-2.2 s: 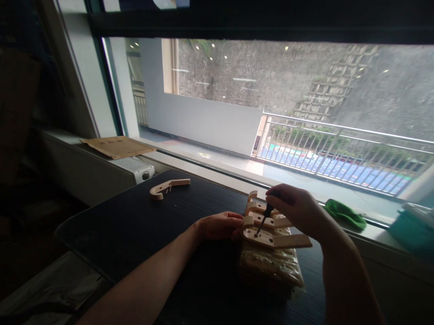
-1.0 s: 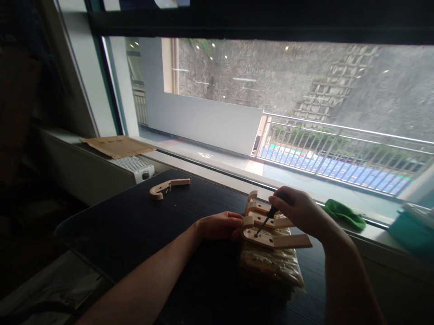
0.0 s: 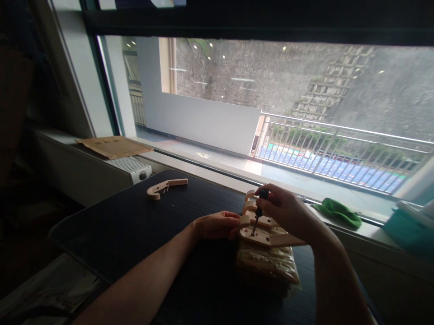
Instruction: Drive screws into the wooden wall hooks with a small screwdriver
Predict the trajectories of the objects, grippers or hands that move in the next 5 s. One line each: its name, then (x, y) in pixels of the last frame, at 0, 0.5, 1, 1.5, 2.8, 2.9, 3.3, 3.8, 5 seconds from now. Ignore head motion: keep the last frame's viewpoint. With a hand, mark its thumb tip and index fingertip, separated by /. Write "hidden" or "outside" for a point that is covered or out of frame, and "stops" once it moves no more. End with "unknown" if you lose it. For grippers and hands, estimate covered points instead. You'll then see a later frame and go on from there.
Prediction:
right hand: (257, 200)/(255, 200) (256, 198)/(257, 196) (255, 197)/(257, 200) (254, 197)/(258, 201) (257, 197)/(265, 205) (258, 197)/(265, 204) (258, 196)/(260, 200) (259, 196)/(262, 201) (262, 195)/(259, 196)

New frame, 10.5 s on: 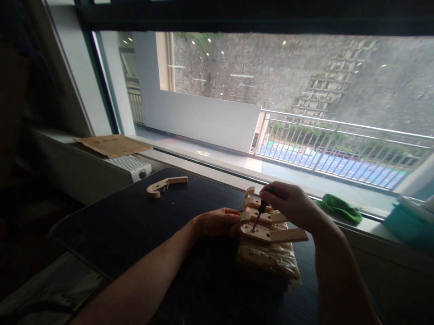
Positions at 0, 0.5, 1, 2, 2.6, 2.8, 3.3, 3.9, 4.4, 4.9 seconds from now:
right hand: (260, 194)/(260, 198) (260, 194)/(259, 193) (259, 189)/(254, 189) (259, 192)/(255, 190) (258, 192)/(254, 194) (260, 189)/(261, 196) (259, 190)/(262, 197) stops

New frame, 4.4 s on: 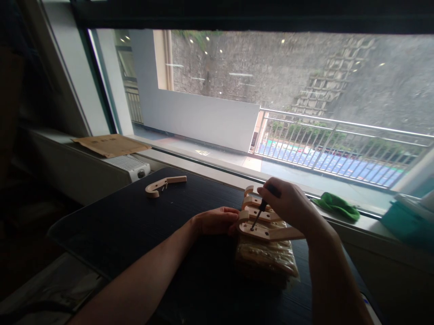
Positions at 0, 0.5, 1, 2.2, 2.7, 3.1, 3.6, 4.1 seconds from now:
right hand: (260, 190)/(264, 198) (259, 190)/(263, 198) (261, 191)/(264, 196) (260, 194)/(257, 193) (259, 193)/(256, 192) (257, 192)/(257, 193) stops

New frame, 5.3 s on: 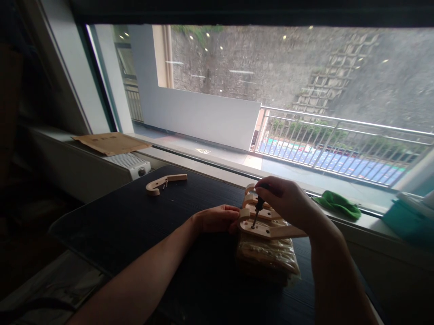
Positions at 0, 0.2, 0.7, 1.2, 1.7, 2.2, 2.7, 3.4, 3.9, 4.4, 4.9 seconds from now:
small black screwdriver: (260, 203) (262, 201) (265, 200) (263, 201) (260, 203) (258, 202) (261, 203) (268, 202) (266, 202) stops
right hand: (258, 191)/(255, 191) (259, 187)/(260, 193) (264, 188)/(264, 191) (262, 189)/(260, 192) (258, 188)/(258, 194) (254, 188)/(256, 193) (257, 190)/(261, 196) (267, 187)/(271, 196) (265, 189)/(266, 195) stops

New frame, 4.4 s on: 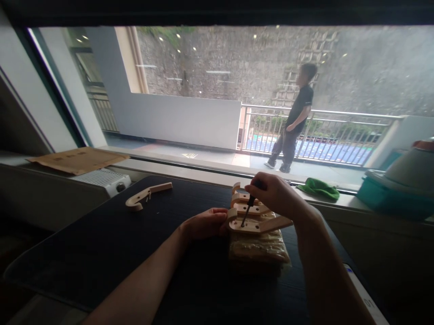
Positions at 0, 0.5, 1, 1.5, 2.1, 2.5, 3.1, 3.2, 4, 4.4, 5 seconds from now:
right hand: (246, 188)/(252, 193) (246, 187)/(250, 193) (242, 189)/(245, 192) (243, 186)/(245, 193) (243, 185)/(249, 194) (242, 189)/(251, 199) (241, 190)/(250, 198) (241, 191)/(246, 195) (243, 190)/(244, 193) (248, 187)/(247, 186) (245, 191)/(244, 193)

